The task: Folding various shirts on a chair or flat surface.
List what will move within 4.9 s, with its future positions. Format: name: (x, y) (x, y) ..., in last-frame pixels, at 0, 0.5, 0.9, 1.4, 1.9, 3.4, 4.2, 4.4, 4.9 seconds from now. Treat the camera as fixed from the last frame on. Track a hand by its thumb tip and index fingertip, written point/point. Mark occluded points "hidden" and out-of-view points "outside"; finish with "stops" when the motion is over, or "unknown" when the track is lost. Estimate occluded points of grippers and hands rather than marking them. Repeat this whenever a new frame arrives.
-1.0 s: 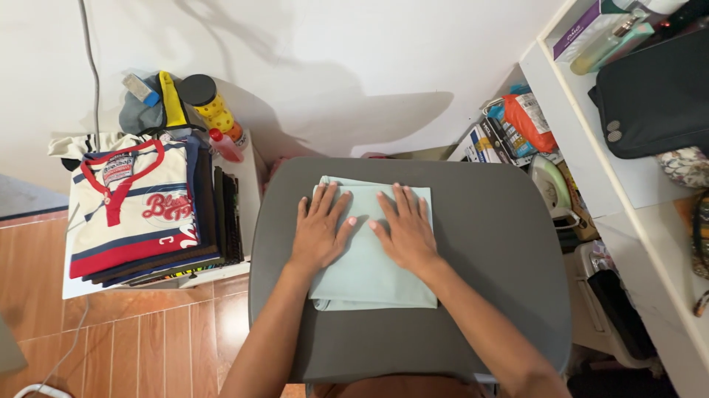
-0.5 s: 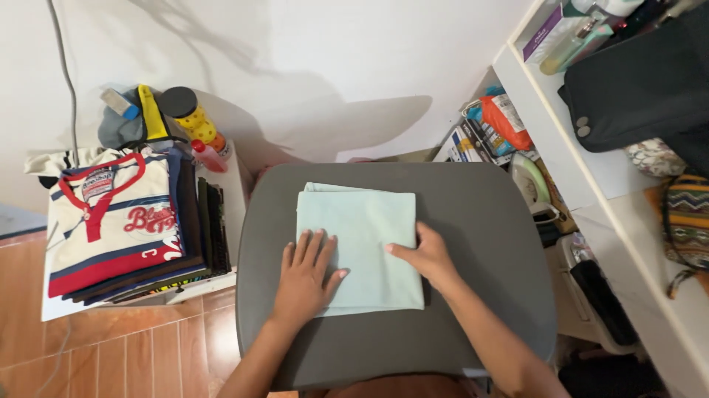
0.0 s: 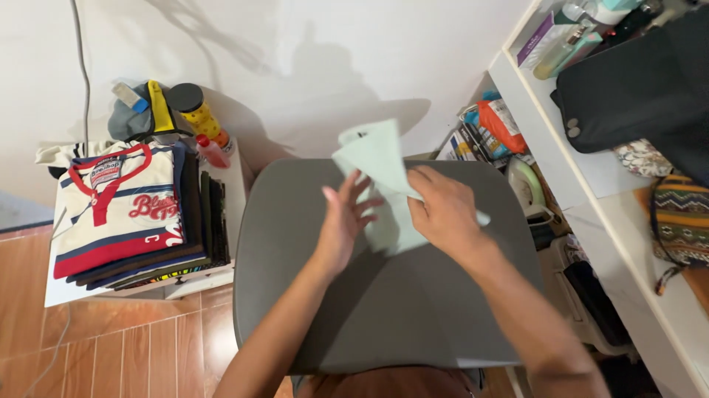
mint green folded T-shirt: (385, 186) (388, 229) (388, 229) (388, 229) (388, 229) (388, 229) (394, 236) (394, 237) (374, 249)
left hand: (333, 189)/(359, 170) (338, 214)/(335, 198) (379, 248)/(366, 214) (445, 230)/(439, 208) (432, 219)/(422, 183) (398, 246)/(386, 206) (353, 255)/(334, 233) (360, 245)/(339, 226) (333, 244)/(327, 242)
right hand: (412, 200)/(404, 177) (393, 266)/(397, 246) (405, 252)/(417, 219) (406, 257)/(416, 222) (404, 255)/(422, 221) (399, 237)/(402, 205) (432, 232)/(450, 214) (430, 231)/(443, 221) (414, 236)/(413, 230)

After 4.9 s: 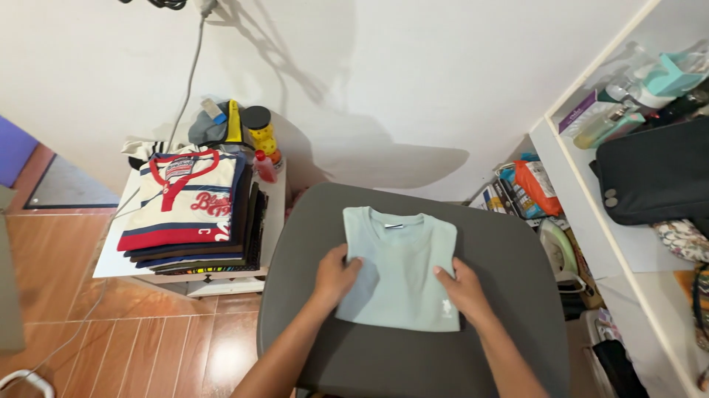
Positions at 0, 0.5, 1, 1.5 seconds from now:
mint green folded T-shirt: (399, 270) (341, 270) (326, 271) (327, 270)
left hand: (359, 260)/(354, 257) (294, 268)/(283, 254) (285, 266)/(279, 274) (285, 269)/(275, 270)
right hand: (436, 268)/(436, 263) (379, 263)/(378, 257) (363, 259)/(363, 254) (367, 260)/(365, 254)

